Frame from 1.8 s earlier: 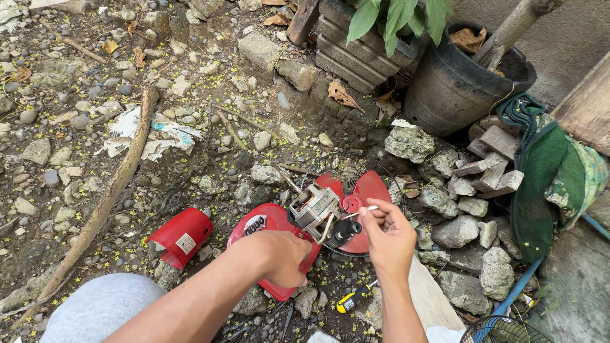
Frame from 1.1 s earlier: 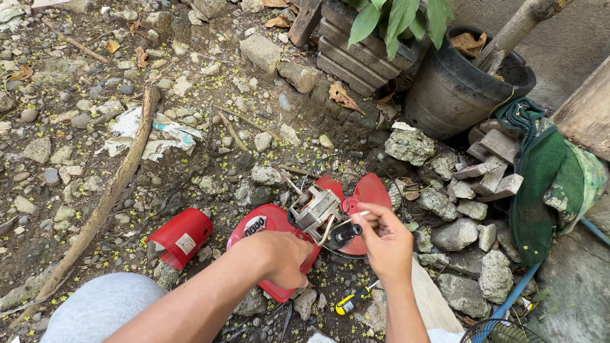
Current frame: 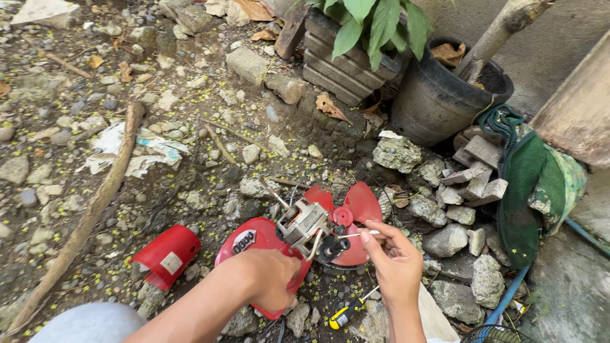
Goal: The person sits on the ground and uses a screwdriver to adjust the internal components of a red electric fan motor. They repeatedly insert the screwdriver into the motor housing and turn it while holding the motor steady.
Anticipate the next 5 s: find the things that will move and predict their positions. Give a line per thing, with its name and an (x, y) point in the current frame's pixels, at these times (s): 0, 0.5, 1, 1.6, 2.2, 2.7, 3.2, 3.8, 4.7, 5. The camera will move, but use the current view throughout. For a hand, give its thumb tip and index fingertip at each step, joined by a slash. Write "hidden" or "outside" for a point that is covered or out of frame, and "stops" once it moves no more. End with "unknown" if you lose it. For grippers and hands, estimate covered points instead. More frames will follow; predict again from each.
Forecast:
white cotton swab: (358, 234) (363, 230) (363, 236) (344, 243) (355, 236) (349, 235) (349, 238) (349, 236) (346, 238) (349, 234)
left hand: (292, 305)/(287, 277) (291, 299)/(288, 272) (285, 294)/(286, 283) (290, 301)/(285, 272) (292, 301)/(285, 273) (293, 299)/(287, 273) (293, 297)/(287, 271) (291, 289)/(280, 270) stops
right hand: (365, 237)/(369, 223) (371, 233)/(375, 222) (365, 234)/(366, 220) (351, 253)/(351, 236) (365, 241)/(364, 232) (354, 241)/(355, 232) (357, 245)/(352, 238) (354, 243)/(350, 239) (352, 245)/(349, 239) (355, 241)/(351, 236)

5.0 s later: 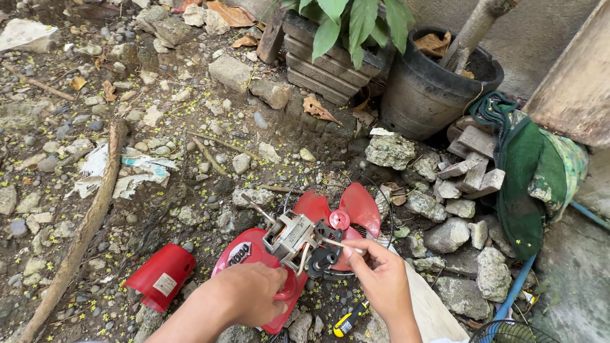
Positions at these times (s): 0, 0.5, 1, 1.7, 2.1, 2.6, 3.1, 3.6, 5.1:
red fan body with exposed motor: (284, 245) (287, 245) (285, 245) (286, 246) (285, 246) (285, 247) (284, 248) (280, 252) (286, 260)
white cotton swab: (341, 246) (335, 245) (338, 248) (345, 250) (347, 243) (340, 250) (372, 242) (349, 320) (316, 280)
left hand: (282, 310)/(273, 286) (280, 309)/(270, 290) (282, 309)/(271, 287) (282, 310)/(271, 290) (284, 309)/(270, 288) (285, 310)/(272, 288) (284, 307)/(273, 288) (276, 281)/(275, 265) (280, 260)/(274, 256)
right hand: (347, 253)/(343, 247) (342, 255)/(339, 246) (343, 254)/(340, 250) (350, 256)/(349, 253) (352, 248)/(351, 242) (345, 255)/(344, 249) (378, 255)/(376, 249) (350, 322)/(349, 311) (316, 292)/(321, 299)

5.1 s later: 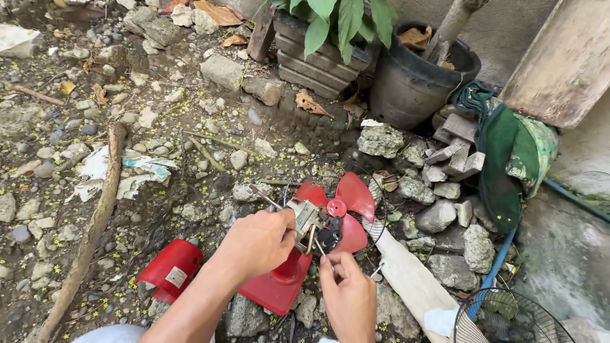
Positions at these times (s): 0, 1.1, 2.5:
right hand: (322, 260)/(327, 266) (322, 256)/(325, 260) (325, 255)/(321, 256)

